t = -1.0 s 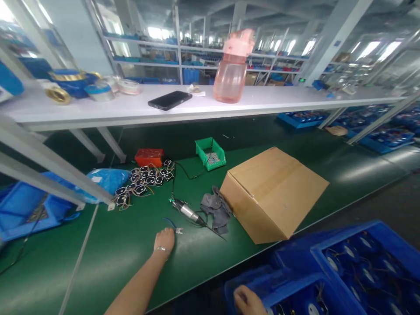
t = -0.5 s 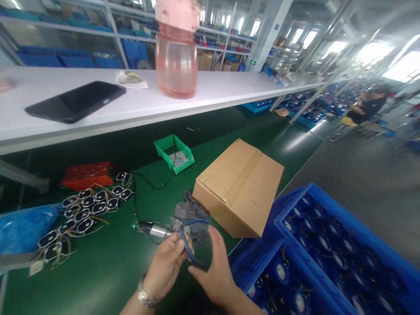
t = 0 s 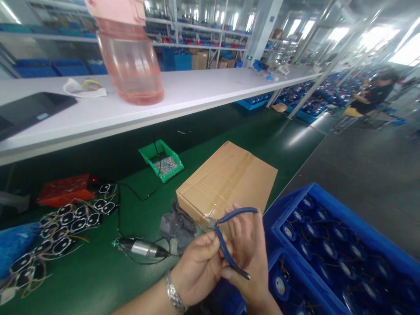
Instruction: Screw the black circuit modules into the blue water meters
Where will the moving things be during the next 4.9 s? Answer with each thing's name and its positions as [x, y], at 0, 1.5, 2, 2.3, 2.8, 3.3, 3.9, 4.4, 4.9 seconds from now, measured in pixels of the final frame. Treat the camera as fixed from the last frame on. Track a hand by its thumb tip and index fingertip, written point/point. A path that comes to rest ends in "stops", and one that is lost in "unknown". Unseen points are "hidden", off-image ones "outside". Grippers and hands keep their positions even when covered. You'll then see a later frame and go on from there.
blue-handled cutting pliers: [224, 229] [250, 157] [241, 175] [228, 191] [194, 234] [185, 229] [195, 229] [201, 255] [190, 228]
left hand: [224, 238]/[227, 242] [190, 182]/[189, 178] [190, 182]/[189, 179] [190, 182]/[190, 182] [190, 182]/[189, 183] [190, 183]/[188, 182] [194, 190]/[192, 179] [197, 208]/[203, 200] [196, 210]/[195, 211]
right hand: [226, 272]/[252, 210] [250, 158]/[255, 152] [239, 175]/[244, 170] [225, 193]/[231, 187] [196, 233]/[200, 226] [178, 244]/[175, 243] [182, 248]/[178, 243] [192, 276]/[185, 276] [176, 250]/[171, 247]

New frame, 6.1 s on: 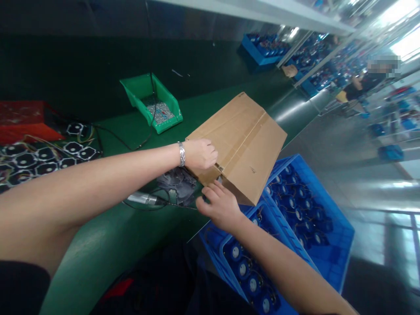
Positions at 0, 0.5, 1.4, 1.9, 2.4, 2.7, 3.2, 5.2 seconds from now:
blue-handled cutting pliers: [215, 185] [228, 179] [198, 209] [203, 198] [197, 205] [330, 206] [300, 111] [310, 94]
left hand: [215, 161]/[211, 159] [214, 162]/[210, 160] [249, 192]/[240, 191] unknown
right hand: [199, 208]/[195, 205] [210, 196]/[206, 193] [195, 220]/[188, 217] [199, 208]/[192, 203] [193, 211]/[187, 207] [308, 210]/[322, 197] [319, 100]/[320, 98] [320, 87]/[327, 81]

